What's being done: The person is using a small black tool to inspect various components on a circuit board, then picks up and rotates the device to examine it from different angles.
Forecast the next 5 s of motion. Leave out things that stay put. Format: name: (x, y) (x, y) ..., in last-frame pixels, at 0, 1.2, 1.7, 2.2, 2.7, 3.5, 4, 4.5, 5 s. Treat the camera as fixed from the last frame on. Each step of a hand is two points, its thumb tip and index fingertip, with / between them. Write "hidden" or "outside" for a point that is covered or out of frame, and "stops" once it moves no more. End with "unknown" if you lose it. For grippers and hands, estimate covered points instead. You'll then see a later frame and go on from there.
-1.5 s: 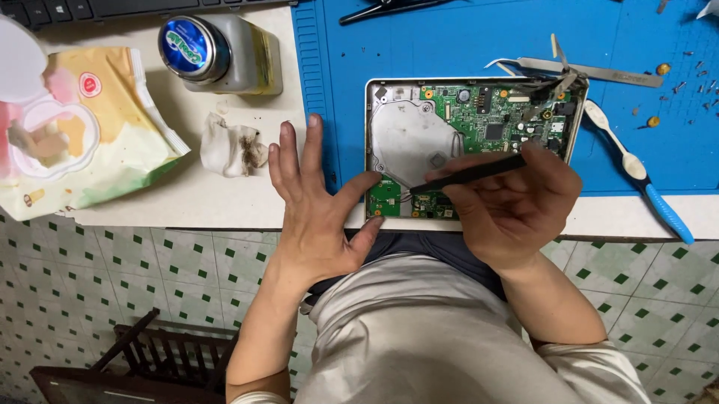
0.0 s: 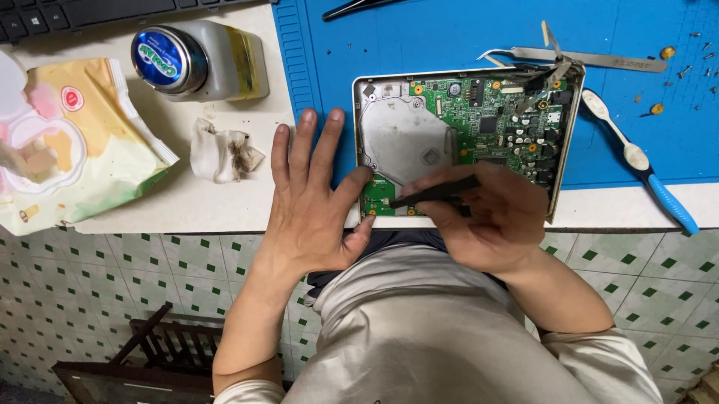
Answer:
slim black screwdriver: (436, 192) (431, 197) (411, 207) (404, 212) (400, 216) (389, 221) (375, 224) (369, 237) (369, 240)
left hand: (376, 216)/(370, 173) (376, 213)/(372, 173) (375, 214)/(373, 175) (375, 217)/(373, 175) (375, 216)/(373, 176) (375, 219)/(373, 176) (367, 221)/(370, 181) stops
right hand: (417, 194)/(423, 186) (419, 213)/(468, 167) (402, 215)/(405, 200) (401, 220)/(433, 198) (398, 220)/(428, 209) (389, 229)/(394, 230) (380, 236)/(384, 234) (378, 236)/(379, 240) (372, 237)/(375, 256)

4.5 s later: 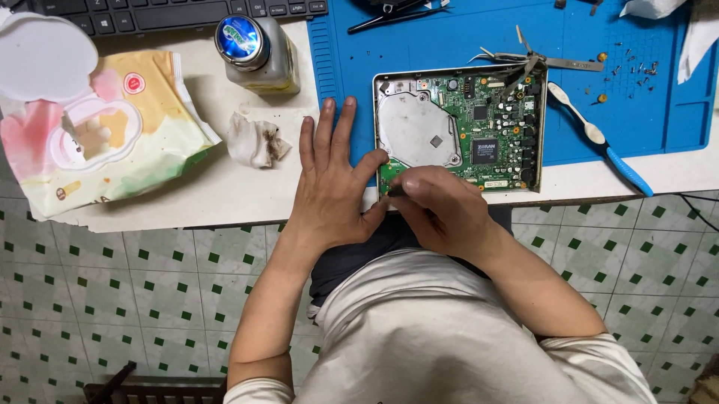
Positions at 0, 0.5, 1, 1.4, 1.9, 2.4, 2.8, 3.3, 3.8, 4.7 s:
slim black screwdriver: (395, 192) (396, 196) (406, 190) (416, 188) (425, 194) (418, 214) (404, 221) (410, 191) (397, 196) (395, 191)
right hand: (399, 200)/(411, 181) (392, 204)/(408, 195) (413, 204)/(428, 189) (411, 199)/(436, 190) (409, 205)/(439, 195) (423, 224)/(398, 194) (408, 240)/(391, 205) (389, 199)/(415, 192) (410, 228)/(405, 202) (393, 206)/(409, 196)

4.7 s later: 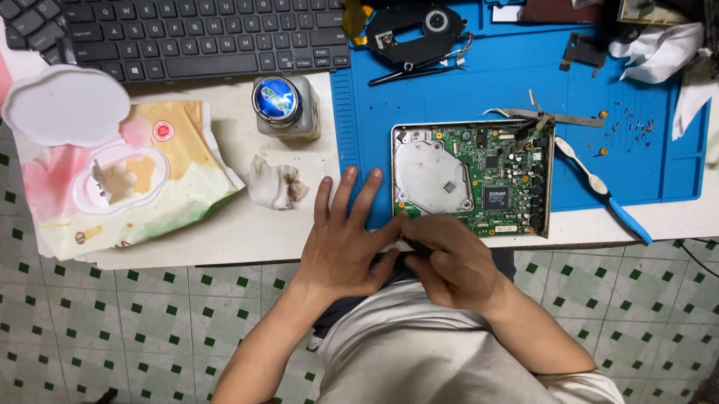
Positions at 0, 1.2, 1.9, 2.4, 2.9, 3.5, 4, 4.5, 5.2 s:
slim black screwdriver: (419, 248) (425, 249) (430, 248) (424, 246) (433, 261) (419, 254) (425, 249) (422, 245) (412, 264)
right hand: (413, 257)/(438, 260) (404, 252)/(444, 259) (412, 250)/(451, 255) (418, 255)/(449, 252) (427, 259)/(452, 268) (419, 256)/(419, 264) (416, 248)/(429, 255) (409, 247)/(426, 249) (420, 266)/(407, 268)

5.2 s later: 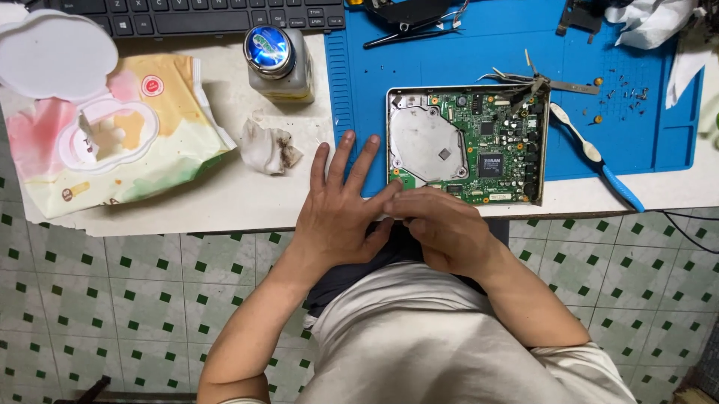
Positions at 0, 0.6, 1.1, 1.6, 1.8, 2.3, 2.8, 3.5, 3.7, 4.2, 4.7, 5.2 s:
slim black screwdriver: (407, 221) (424, 203) (465, 186) (487, 156) (516, 70) (531, 135) (449, 183) (450, 179) (453, 179) stops
right hand: (414, 226)/(402, 222) (409, 212)/(443, 197) (447, 196)/(512, 169) (462, 169)/(539, 134) (488, 86)/(572, 32) (504, 142)/(585, 112) (429, 197)/(479, 167) (435, 193)/(483, 162) (438, 192)/(489, 163) (433, 194)/(485, 167) stops

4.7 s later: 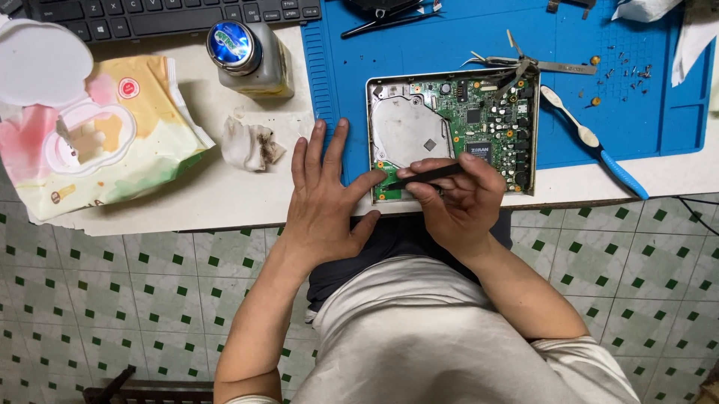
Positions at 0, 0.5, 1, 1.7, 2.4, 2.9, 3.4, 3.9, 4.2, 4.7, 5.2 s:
slim black screwdriver: (428, 175) (430, 177) (431, 178) (421, 191) (400, 198) (400, 197) (398, 198) (384, 197) (394, 192) (386, 193) (395, 202)
right hand: (416, 188)/(463, 161) (418, 188)/(463, 163) (417, 189)/(465, 164) (413, 198)/(455, 184) (407, 204)/(421, 197) (403, 201)/(418, 197) (399, 207)/(415, 199) (394, 208)/(395, 201) (395, 198)/(411, 188) (404, 201)/(396, 193) (384, 204)/(405, 209)

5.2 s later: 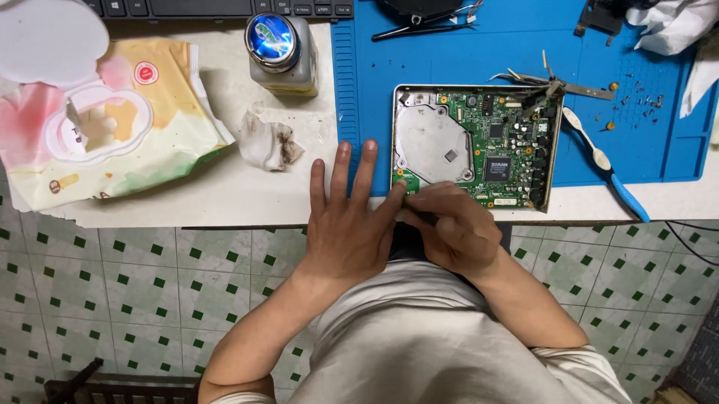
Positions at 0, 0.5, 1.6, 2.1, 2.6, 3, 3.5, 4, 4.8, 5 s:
slim black screwdriver: (425, 215) (430, 213) (422, 210) (425, 209) (551, 203) (556, 181) (559, 181) (559, 155) (560, 105) (533, 163)
left hand: (394, 211)/(404, 180) (390, 211)/(403, 178) (392, 213)/(406, 180) (394, 215)/(406, 182) (393, 223)/(406, 188) (402, 217)/(401, 204) (391, 65)/(387, 57) (388, 62)/(379, 80) (426, 103)/(428, 110) (430, 118)/(420, 121)
right hand: (407, 215)/(442, 226) (412, 213)/(442, 224) (436, 210)/(410, 207) (427, 203)/(410, 204) (521, 199)/(599, 211) (539, 180)/(611, 177) (530, 189)/(618, 171) (546, 161)/(644, 130) (537, 123)/(659, 87) (534, 173)/(525, 137)

